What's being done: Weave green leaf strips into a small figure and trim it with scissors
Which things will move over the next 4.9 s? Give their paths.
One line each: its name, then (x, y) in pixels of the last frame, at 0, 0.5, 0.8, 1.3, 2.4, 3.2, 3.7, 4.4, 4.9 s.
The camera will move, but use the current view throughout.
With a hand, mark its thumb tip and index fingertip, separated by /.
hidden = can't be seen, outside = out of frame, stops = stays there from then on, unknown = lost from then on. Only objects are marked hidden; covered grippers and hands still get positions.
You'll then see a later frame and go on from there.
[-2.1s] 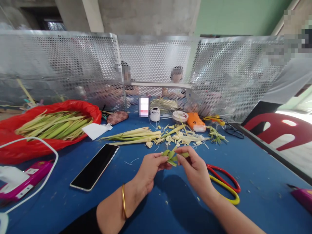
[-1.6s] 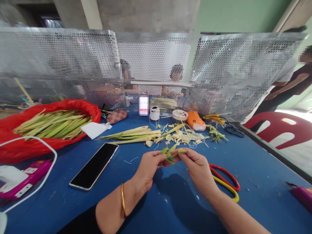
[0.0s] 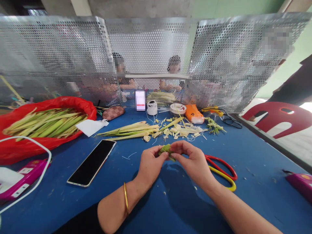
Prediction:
woven green leaf figure: (167, 151) (169, 149) (170, 150) (176, 157) (162, 144) (166, 145) (168, 145) stops
left hand: (169, 153)/(172, 150) (171, 151)/(174, 148) (174, 154)/(175, 150) (179, 161)/(181, 162) (168, 147)/(167, 146) (171, 149)/(170, 145) (172, 150)/(173, 145) (170, 147)/(170, 145) (173, 150)/(173, 148)
right hand: (172, 153)/(171, 149) (172, 150)/(170, 142) (172, 153)/(169, 145) (175, 146)/(172, 153) (176, 145)/(177, 148) (164, 158)/(163, 158) (168, 152)/(170, 158) (165, 152)/(166, 158) (165, 152)/(168, 161)

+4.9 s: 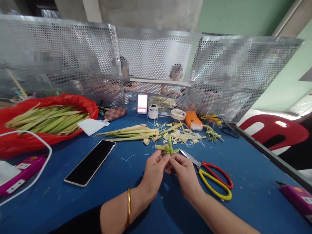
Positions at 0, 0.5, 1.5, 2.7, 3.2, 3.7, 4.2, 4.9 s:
woven green leaf figure: (169, 150) (167, 149) (163, 152) (172, 165) (175, 173) (175, 178) (177, 183) (172, 165)
left hand: (173, 154)/(173, 152) (171, 151)/(170, 149) (172, 155)/(168, 157) (179, 162)/(178, 169) (180, 174)/(181, 178) (182, 170)/(181, 180) (184, 179)/(180, 194) (175, 158)/(180, 168)
right hand: (166, 155)/(167, 165) (165, 158)/(166, 167) (169, 158)/(174, 168) (174, 151)/(177, 159) (175, 151)/(177, 157) (169, 160)/(172, 163) (171, 160)/(173, 163) (172, 155)/(175, 161)

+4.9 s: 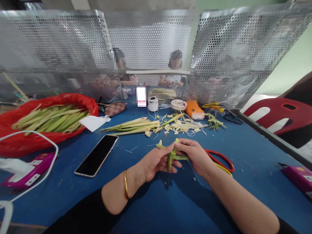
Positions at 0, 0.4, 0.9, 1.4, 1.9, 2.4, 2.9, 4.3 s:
woven green leaf figure: (173, 154) (175, 157) (163, 138) (168, 138) (170, 139) (169, 139) (167, 140) (165, 142)
left hand: (175, 147)/(181, 156) (180, 155)/(183, 159) (169, 141)/(170, 137) (175, 142)/(176, 139) (162, 132)/(171, 134) (172, 142)/(174, 143) (169, 142)/(169, 141) (172, 144)/(168, 144)
right hand: (172, 144)/(176, 150) (174, 143)/(176, 149) (174, 139)/(172, 146) (168, 149)/(170, 163) (169, 149)/(168, 163) (166, 147)/(163, 156) (165, 153)/(161, 158) (169, 150)/(172, 158)

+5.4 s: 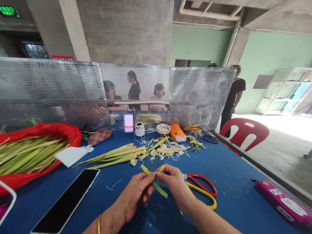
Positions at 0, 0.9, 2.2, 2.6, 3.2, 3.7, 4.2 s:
woven green leaf figure: (153, 179) (160, 200) (150, 169) (152, 171) (148, 168) (152, 173) (155, 182)
left hand: (157, 173)/(157, 182) (167, 191)/(163, 200) (151, 167)/(156, 164) (154, 170)/(157, 168) (148, 164)/(154, 164) (156, 172)/(156, 169) (161, 181)/(161, 180)
right hand: (154, 173)/(158, 178) (156, 181)/(157, 186) (150, 184)/(147, 187) (151, 181)/(154, 196) (160, 172)/(162, 173) (155, 185)/(160, 199) (158, 171)/(160, 177)

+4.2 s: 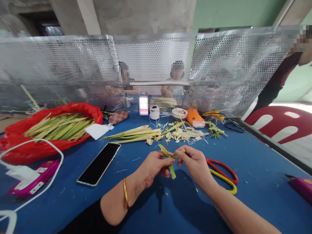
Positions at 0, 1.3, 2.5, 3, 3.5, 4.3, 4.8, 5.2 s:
woven green leaf figure: (171, 159) (166, 147) (166, 151) (172, 162) (177, 174) (169, 155) (168, 154) (172, 156)
left hand: (178, 159)/(177, 158) (167, 146)/(169, 143) (172, 152)/(170, 149) (179, 159)/(178, 165) (186, 171)/(180, 180) (169, 149)/(174, 153) (168, 153)/(167, 152) (176, 153)/(175, 152)
right hand: (175, 150)/(176, 156) (172, 155)/(170, 157) (170, 159)/(179, 171) (174, 150)/(177, 158) (172, 158)/(172, 164) (173, 156)/(173, 161) (174, 155)/(175, 162) (171, 158)/(170, 166)

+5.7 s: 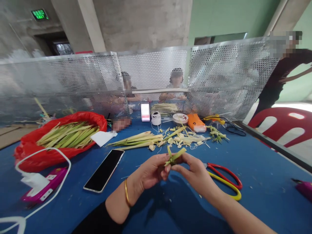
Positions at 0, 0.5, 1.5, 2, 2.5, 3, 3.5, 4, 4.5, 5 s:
wide pale leaf strip: hidden hidden hidden hidden hidden hidden hidden hidden (164, 157) (175, 173)
left hand: (172, 157)/(175, 160) (170, 154)/(172, 154) (173, 159)/(171, 155) (172, 156)/(171, 156) (173, 161)/(171, 157) (177, 170)/(172, 154) (174, 166)/(171, 159) (139, 142)/(140, 145) (170, 150)/(169, 149) (180, 165)/(176, 164)
right hand: (172, 164)/(170, 164) (174, 156)/(173, 163) (176, 159)/(174, 154) (175, 155)/(175, 159) (174, 160)/(173, 165) (172, 165)/(172, 162) (175, 159)/(175, 161) (181, 152)/(182, 146) (185, 147)/(182, 145) (181, 151)/(180, 154)

